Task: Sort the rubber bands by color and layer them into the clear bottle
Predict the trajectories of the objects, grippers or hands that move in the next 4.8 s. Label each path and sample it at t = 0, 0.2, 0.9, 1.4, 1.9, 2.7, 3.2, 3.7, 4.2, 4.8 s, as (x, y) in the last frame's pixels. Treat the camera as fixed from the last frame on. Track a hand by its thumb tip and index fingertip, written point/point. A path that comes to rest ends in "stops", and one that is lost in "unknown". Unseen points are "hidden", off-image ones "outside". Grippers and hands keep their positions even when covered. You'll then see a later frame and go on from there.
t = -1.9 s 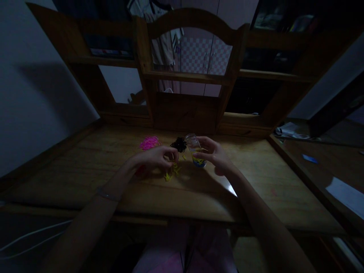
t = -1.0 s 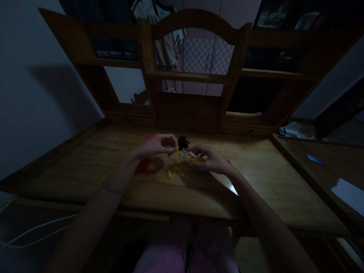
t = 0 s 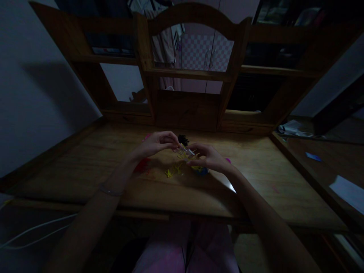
clear plastic bottle: (193, 159) (194, 159) (194, 158) (194, 158) (204, 144) stops
bunch of yellow rubber bands: (183, 152) (182, 154) (184, 155) (185, 156) (203, 144) hidden hidden hidden hidden hidden
left hand: (177, 147)/(179, 144) (179, 147)/(177, 145) (180, 148)/(180, 146) (181, 147)/(179, 146) (178, 148)/(187, 147) (176, 158)/(189, 157) (180, 159)/(180, 159) (181, 157)/(182, 158) (178, 171)/(176, 172) (180, 170)/(182, 169)
right hand: (189, 165)/(185, 151) (189, 165)/(184, 151) (190, 164)/(185, 149) (190, 164)/(184, 149) (203, 142)/(202, 133) (205, 142)/(203, 132) (205, 142)/(203, 132) stops

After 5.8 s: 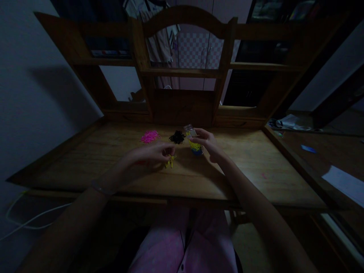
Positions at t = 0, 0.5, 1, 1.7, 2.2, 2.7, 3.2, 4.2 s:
clear plastic bottle: (194, 140) (194, 140) (193, 141) (192, 143) (192, 144) (190, 146) stops
bunch of yellow rubber bands: (169, 162) (167, 164) (169, 163) (167, 165) (167, 162) (176, 134) (178, 139) (180, 143)
left hand: (170, 159)/(172, 158) (162, 162)/(170, 158) (162, 168)/(173, 163) (165, 167)/(168, 166) (165, 164)/(168, 161) (177, 137)/(175, 132) (177, 141)/(176, 137) (180, 141)/(178, 140)
right hand: (192, 139)/(190, 131) (192, 139)/(191, 130) (191, 141)/(189, 132) (190, 143)/(188, 133) (189, 144)/(187, 134) (188, 152)/(183, 138) (187, 154)/(182, 139) (187, 154)/(181, 140)

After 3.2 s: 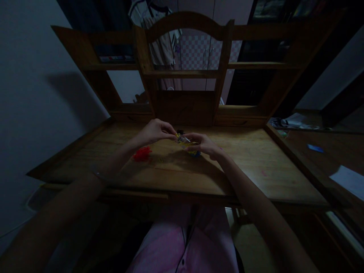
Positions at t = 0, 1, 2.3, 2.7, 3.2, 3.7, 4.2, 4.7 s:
bunch of yellow rubber bands: (179, 137) (181, 141) (182, 144) (182, 145) (182, 145) (183, 143) hidden hidden
left hand: (177, 139)/(176, 135) (180, 139)/(179, 138) (181, 141)/(182, 136) (175, 140)/(182, 131) (181, 143)/(181, 135) (162, 142)/(165, 140) (160, 159)/(164, 160) (160, 159)/(161, 158)

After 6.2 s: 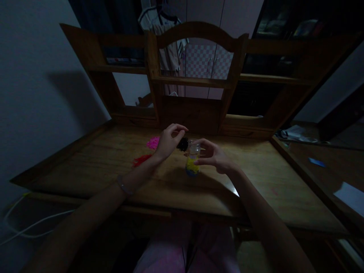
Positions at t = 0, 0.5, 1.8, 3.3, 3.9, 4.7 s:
clear plastic bottle: (193, 158) (193, 151) (196, 149) (200, 149) stops
left hand: (183, 131)/(187, 131) (189, 145)/(193, 144) (181, 140)/(182, 140) (182, 150)/(185, 140) (182, 149)/(188, 143) (180, 148)/(186, 145)
right hand: (196, 165)/(194, 146) (194, 155)/(197, 142) (195, 151)/(196, 141) (197, 146)/(199, 141) stops

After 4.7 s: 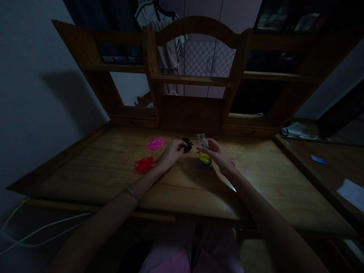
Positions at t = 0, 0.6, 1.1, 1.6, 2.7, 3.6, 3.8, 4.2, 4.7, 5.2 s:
left hand: (182, 149)/(188, 146) (181, 149)/(188, 147) (183, 144)/(187, 143) (185, 144)/(185, 144) (187, 146)/(186, 144) stops
right hand: (201, 147)/(201, 143) (200, 148)/(201, 143) (200, 148)/(201, 143) (204, 145)/(207, 139) stops

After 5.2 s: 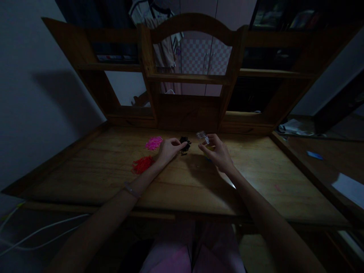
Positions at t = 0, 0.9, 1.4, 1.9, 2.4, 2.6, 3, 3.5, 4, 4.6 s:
clear plastic bottle: (206, 146) (208, 143) (205, 133) (199, 141) (199, 144) (198, 146) stops
left hand: (186, 143)/(182, 147) (186, 153)/(183, 134) (186, 154)/(189, 139) (185, 152)/(192, 151) (182, 147)/(187, 146) (183, 143)/(185, 140) (185, 144)/(185, 138) (185, 143)/(183, 140) (186, 142)/(185, 140) (184, 139)/(182, 138)
right hand: (201, 145)/(204, 139) (207, 138)/(207, 136) (200, 135)/(203, 129) (199, 145)/(198, 136) (200, 147)/(198, 139) (198, 149)/(195, 142) (195, 150)/(193, 143) stops

